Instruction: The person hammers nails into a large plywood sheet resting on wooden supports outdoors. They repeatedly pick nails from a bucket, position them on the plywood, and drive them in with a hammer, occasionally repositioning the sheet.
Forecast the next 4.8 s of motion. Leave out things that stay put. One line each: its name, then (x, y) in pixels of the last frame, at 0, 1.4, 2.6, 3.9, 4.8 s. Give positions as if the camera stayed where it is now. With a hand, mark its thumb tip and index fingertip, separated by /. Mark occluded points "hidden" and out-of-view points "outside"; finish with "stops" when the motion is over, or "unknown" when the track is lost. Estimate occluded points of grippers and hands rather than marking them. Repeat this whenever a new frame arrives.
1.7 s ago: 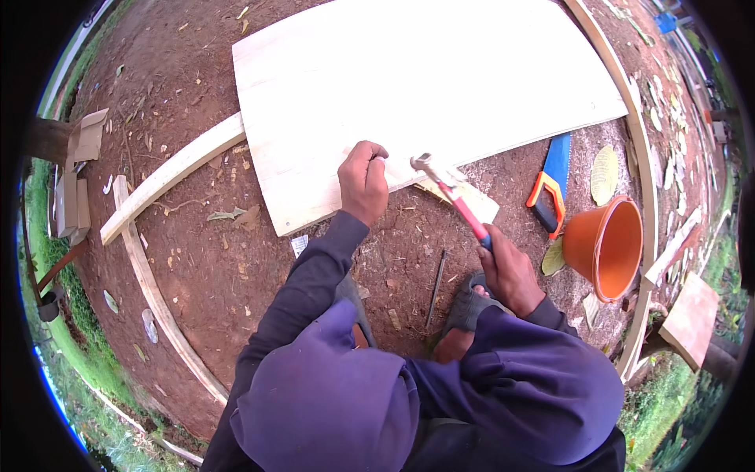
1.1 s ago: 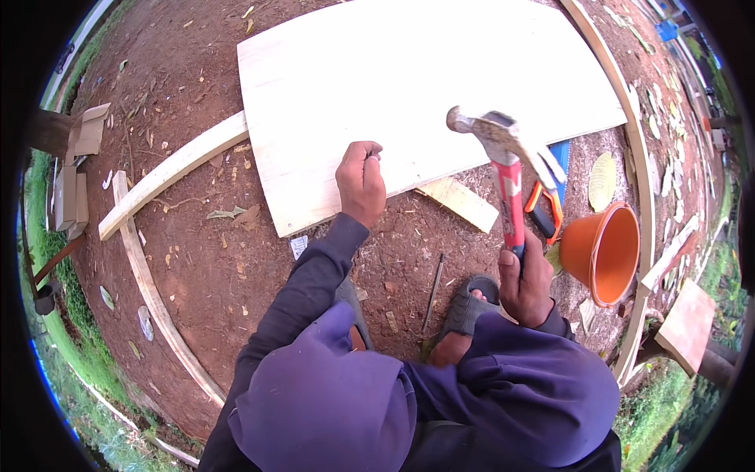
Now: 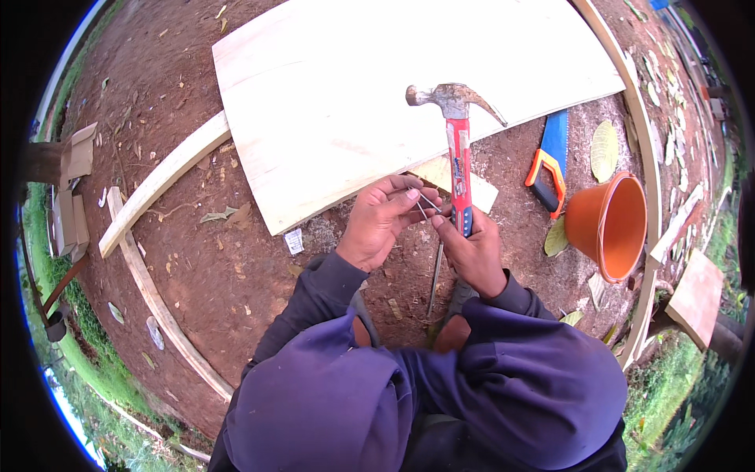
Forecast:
claw hammer with red and blue handle: (459, 159) (423, 185) (382, 206) (401, 203) (430, 241)
steel nail: (429, 203) (333, 179) (335, 185) (336, 166) (336, 166)
left hand: (414, 193)/(423, 186) (338, 182)/(338, 177) (347, 191)/(343, 186) (266, 177)/(273, 199) (245, 153)/(261, 163)
right hand: (437, 220)/(436, 212) (432, 241)/(440, 235) (437, 248)/(444, 226) (446, 247)/(458, 230) (474, 244)/(484, 221)

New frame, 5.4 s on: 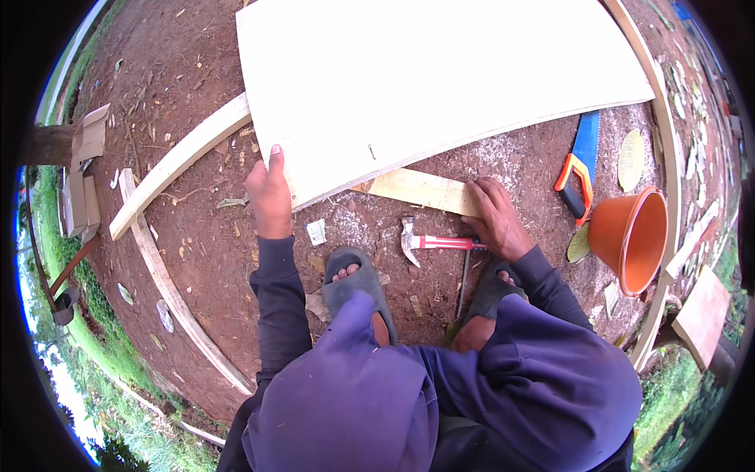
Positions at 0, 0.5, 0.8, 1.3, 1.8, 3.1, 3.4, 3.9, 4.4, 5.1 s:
claw hammer with red and blue handle: (451, 243) (451, 243) (451, 243) (451, 243) (451, 244) (461, 167) (587, 135) (461, 181) (435, 176) (430, 246)
large plywood sheet: (431, 53) (429, 57) (428, 55) (427, 55) (419, 60) (428, 53) (418, 59) (428, 51) (427, 49) (447, 57)
steel nail: (372, 151) (372, 151) (373, 166) (373, 168) (373, 168) (373, 168) (373, 168) (373, 168) hidden hidden
left hand: (275, 146)/(287, 168) (290, 158)/(294, 178) (292, 157)/(293, 180) (292, 158)/(296, 178) (294, 157)/(300, 177) (296, 159)/(299, 181) (291, 163)/(295, 184) (295, 161)/(300, 182) (298, 167)/(301, 187) (279, 158)/(293, 162)
right hand: (470, 219)/(471, 184) (409, 194)/(403, 166) (385, 183)/(376, 160) (398, 194)/(391, 176) (478, 255)/(481, 239) (477, 213)/(485, 206) (493, 211)/(501, 197) (466, 227)/(476, 215) (461, 232)/(473, 220) (461, 256)/(471, 237)

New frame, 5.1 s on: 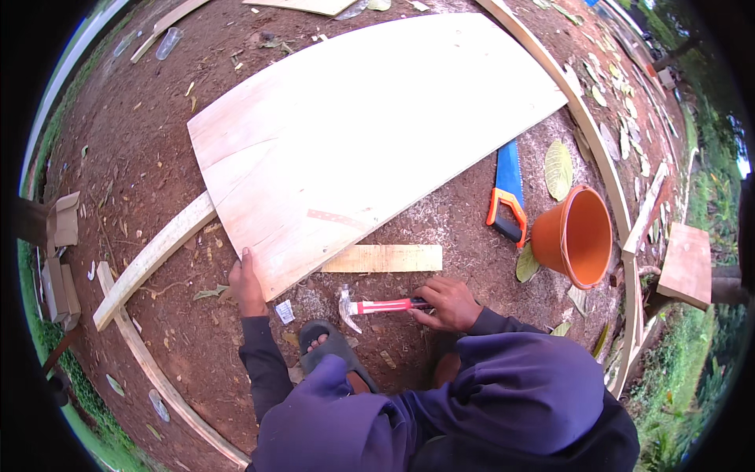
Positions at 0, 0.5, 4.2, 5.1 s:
claw hammer with red and blue handle: (389, 306) (419, 292) stops
large plywood sheet: (372, 136) (380, 133) (252, 139) (284, 190)
left hand: (244, 248)/(256, 250) (227, 251)/(244, 257) (261, 286)/(281, 261) (256, 344)/(270, 323)
right hand: (415, 307)/(420, 289) (483, 178)/(473, 188) unknown

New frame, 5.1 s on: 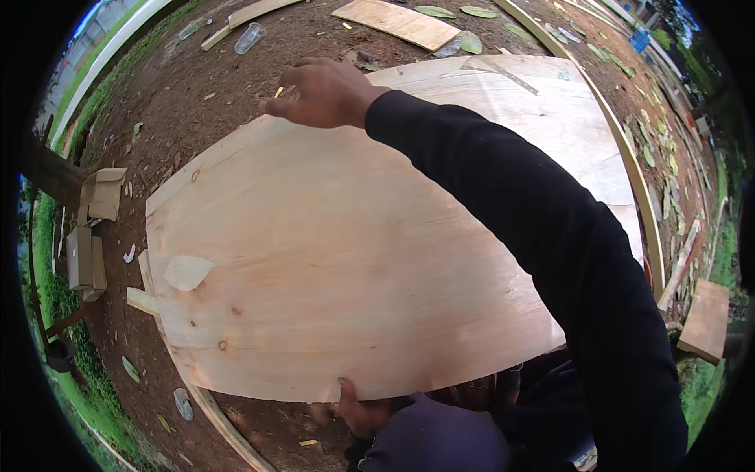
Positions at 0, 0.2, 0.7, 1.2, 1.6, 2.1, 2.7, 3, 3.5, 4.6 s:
large plywood sheet: (383, 230) (375, 196) (307, 102) (313, 116) (365, 167) (375, 174) (315, 175) (310, 160) (318, 175) (402, 190)
short wooden block: hidden (486, 308) (486, 308) (441, 301) (471, 258) (418, 237) (439, 225) stops
long wooden beam: (142, 301) (142, 301) (142, 301) (142, 301) (142, 301) (142, 301) (298, 354) (285, 355) (299, 334) (430, 318)
steel nail: hidden hidden (241, 189) (251, 218) (314, 292) (323, 300) (320, 275) hidden hidden hidden
left hand: (339, 378)/(349, 357) (334, 327)/(339, 307) (211, 128)/(224, 128) (226, 164)/(236, 160) (292, 255)/(283, 247) (303, 265)/(297, 255) (305, 237)/(302, 232) (302, 218)/(304, 213) (317, 248)/(317, 241) (317, 300)/(320, 295)
right hand: (268, 121)/(301, 106) (325, 273)/(330, 239) (492, 338)/(492, 318) (474, 318)/(477, 286) (512, 296)/(523, 266) (475, 254)/(478, 223) (440, 357)/(438, 323) (465, 343)/(460, 310) (493, 293)/(487, 268) (473, 307)/(477, 283)

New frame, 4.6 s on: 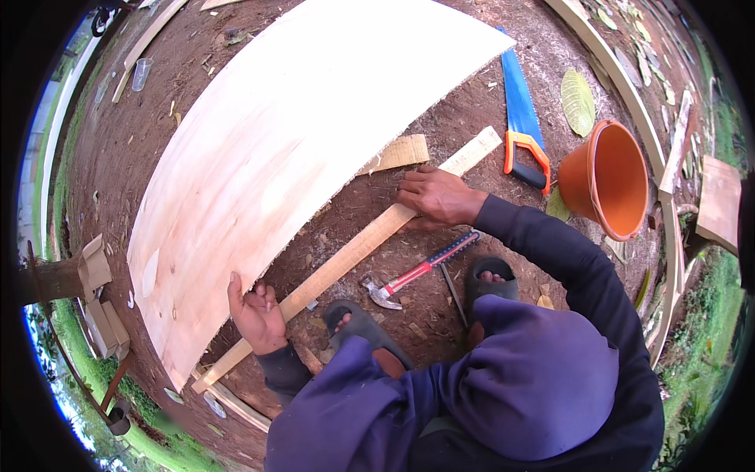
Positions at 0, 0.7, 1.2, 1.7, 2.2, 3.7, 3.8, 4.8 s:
large plywood sheet: (283, 136) (292, 132) (273, 143) (289, 172) (308, 179) (317, 109) (316, 109) (283, 151)
short wooden block: (392, 155) (384, 157) (370, 160) (450, 236) (516, 241) (489, 209) (484, 198) (493, 183)
long wooden beam: (348, 256) (343, 265) (343, 265) (343, 265) (343, 265) (350, 218) (349, 217) (343, 279)
left hand: (230, 274)/(237, 268) (218, 290)/(227, 282) (199, 285)/(210, 277) (243, 294)/(270, 303) (318, 318)/(338, 317) (464, 151)/(462, 122) (464, 151)/(463, 121) (304, 236)/(294, 232)
right hand: (407, 228)/(402, 200) (407, 174)/(407, 145) (410, 172)/(404, 144) (525, 262)/(529, 222) (548, 302)/(566, 278) (509, 272)/(534, 250) (506, 258)/(529, 235) (505, 99)/(516, 84)

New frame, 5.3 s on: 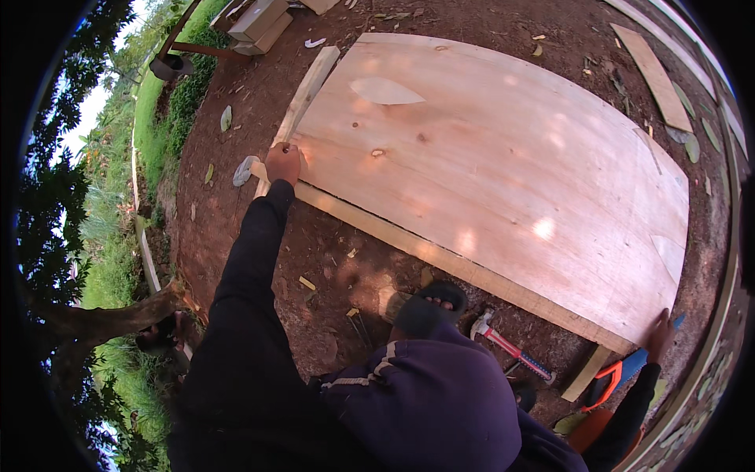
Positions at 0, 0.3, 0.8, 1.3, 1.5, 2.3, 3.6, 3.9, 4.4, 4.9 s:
large plywood sheet: (507, 165) (508, 171) (495, 177) (494, 166) (483, 167) (472, 165) (524, 201) (521, 194) (485, 178) (488, 181)
left hand: (303, 143)/(298, 146) (295, 121)/(285, 135) (277, 127)/(267, 143) (270, 125)/(260, 141) (260, 133)/(253, 150) (249, 151)/(248, 159) (254, 145)/(256, 150) (255, 157)/(264, 164) (259, 158)/(263, 169) (264, 159)/(267, 169)
right hand: (667, 314)/(666, 320) (675, 310)/(673, 317) (676, 308)/(674, 319) (681, 317)/(682, 323) (679, 315)/(684, 310) (657, 308)/(653, 308) (639, 342)/(635, 335) (640, 342)/(639, 334) (631, 361)/(632, 352) (630, 362)/(634, 355)

